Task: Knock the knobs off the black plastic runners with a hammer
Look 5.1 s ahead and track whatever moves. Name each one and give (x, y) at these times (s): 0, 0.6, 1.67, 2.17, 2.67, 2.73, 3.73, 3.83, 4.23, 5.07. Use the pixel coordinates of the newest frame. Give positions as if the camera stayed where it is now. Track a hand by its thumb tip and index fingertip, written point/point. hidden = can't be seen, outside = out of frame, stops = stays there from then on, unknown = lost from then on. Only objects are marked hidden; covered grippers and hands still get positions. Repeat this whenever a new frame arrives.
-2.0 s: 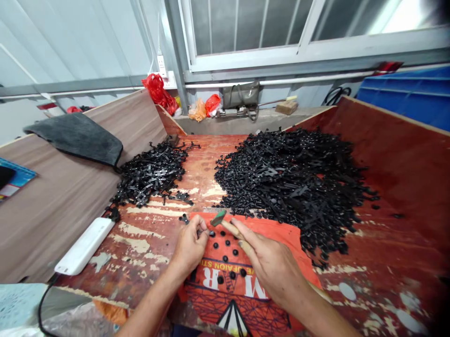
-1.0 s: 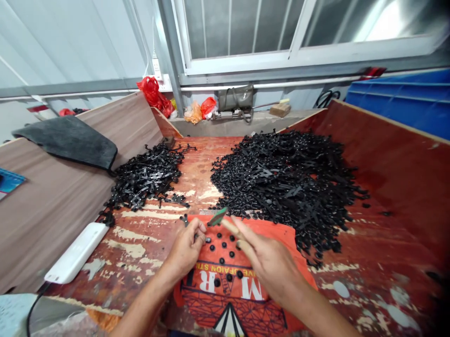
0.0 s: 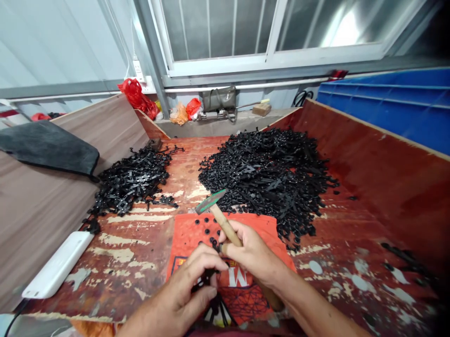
green-headed hammer with wooden handle: (229, 232) (217, 241) (256, 256) (252, 256) (225, 248) (221, 252) (222, 248) (224, 248) (223, 242) (243, 239)
black plastic runner with knobs: (210, 265) (203, 264) (187, 248) (186, 247) (191, 252) (190, 253) (190, 248) (191, 247) (191, 247) (188, 221)
left hand: (214, 283)/(225, 272) (206, 252)/(203, 268) (196, 236)/(185, 252) (195, 236)/(186, 252) (196, 236)/(193, 253) (196, 236)/(193, 253) (195, 234)/(193, 251) (195, 233)/(192, 251) (193, 233)/(192, 249) (193, 219)/(188, 230)
right hand: (223, 247)/(221, 241) (215, 256)/(209, 254) (258, 259)/(244, 243) (257, 260)/(242, 242) (228, 255)/(215, 235) (228, 256)/(213, 237) (232, 254)/(216, 232) (231, 254)/(214, 234) (225, 251)/(213, 230) (246, 241)/(232, 224)

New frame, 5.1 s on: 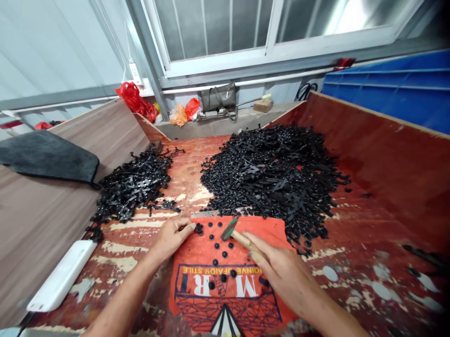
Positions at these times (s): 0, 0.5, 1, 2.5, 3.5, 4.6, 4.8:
green-headed hammer with wooden handle: (251, 247) (219, 229) (224, 228) (264, 255) (227, 232) (219, 229) (219, 228)
black plastic runner with knobs: (191, 227) (199, 244) (197, 232) (190, 222) stops
left hand: (196, 225)/(192, 236) (207, 247)/(194, 253) (205, 236)/(187, 206) (197, 220)/(194, 225) stops
right hand: (254, 249)/(238, 231) (217, 237)/(217, 241) (209, 233)/(213, 232) (264, 261)/(263, 267) (229, 234)/(212, 219) (226, 234)/(210, 213) (224, 236)/(209, 215)

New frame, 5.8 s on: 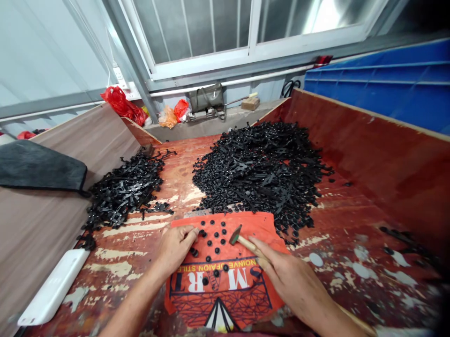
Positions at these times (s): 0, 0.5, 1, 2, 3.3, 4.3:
green-headed hammer with wooden handle: (256, 250) (256, 250) (256, 251) (256, 251) (235, 237) (214, 229)
black plastic runner with knobs: (192, 240) (193, 241) (192, 242) (192, 241) (192, 243) (172, 267)
left hand: (197, 229)/(192, 246) (198, 231)/(188, 245) (198, 231)/(191, 246) (199, 232)/(190, 246) (200, 233)/(193, 248) (176, 253)/(173, 271)
right hand: (261, 255)/(245, 236) (260, 255)/(245, 235) (260, 254)/(244, 236) (261, 254)/(243, 237) (238, 240)/(223, 220) (216, 228)/(215, 233)

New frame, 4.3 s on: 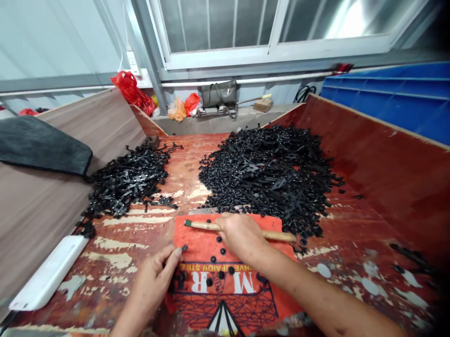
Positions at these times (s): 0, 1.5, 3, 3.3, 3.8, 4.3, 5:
green-headed hammer with wooden handle: (221, 228) (228, 229) (251, 253) (250, 252) (250, 254) (251, 254) (236, 243)
black plastic runner with knobs: (176, 264) (166, 260) (188, 246) stops
left hand: (181, 250)/(176, 268) (173, 248)/(169, 267) (194, 235)/(184, 250) stops
right hand: (224, 228)/(222, 233) (228, 233)/(227, 238) (256, 255)/(240, 238) (256, 255)/(240, 237) (255, 258)/(239, 241) (257, 259)/(242, 243) (244, 249)/(225, 227)

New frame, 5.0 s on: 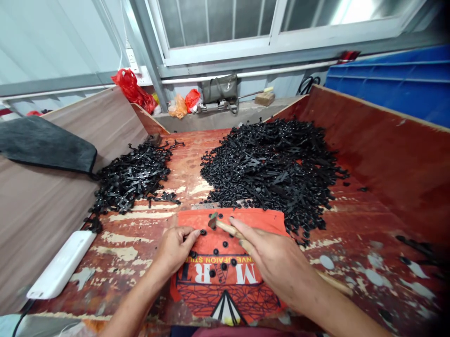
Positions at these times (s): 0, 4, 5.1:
green-headed hammer with wooden handle: (238, 236) (268, 244) (244, 309)
black plastic runner with knobs: (191, 242) (190, 277) (219, 317)
left hand: (198, 230)/(187, 245) (197, 264)/(195, 264) (219, 298)/(217, 282)
right hand: (246, 241)/(227, 220) (271, 249)/(263, 247) (233, 328)/(234, 327)

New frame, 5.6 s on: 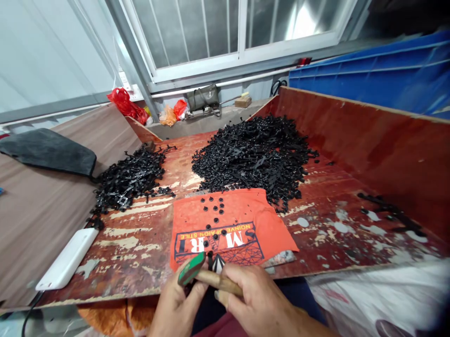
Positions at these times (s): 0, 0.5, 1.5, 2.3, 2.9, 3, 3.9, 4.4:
green-headed hammer with wooden handle: (221, 283) (226, 262) (215, 279) (254, 253) (261, 265) (262, 265) (231, 242) (228, 245)
black plastic runner with knobs: (207, 271) (197, 261) (205, 271) (181, 245) (194, 244) stops
left hand: (211, 281)/(207, 267) (187, 282)/(176, 248) (206, 261)/(208, 257) (194, 242)/(189, 255) (201, 239)/(197, 251) (201, 240)/(197, 252) (198, 242)/(198, 249) (197, 241)/(197, 232)
right hand: (226, 294)/(233, 299) (218, 273)/(220, 282) (218, 290)/(203, 278) (252, 259)/(235, 242) (265, 270)/(252, 266) (266, 271)/(252, 265) (241, 251)/(221, 229) (239, 252)/(219, 231)

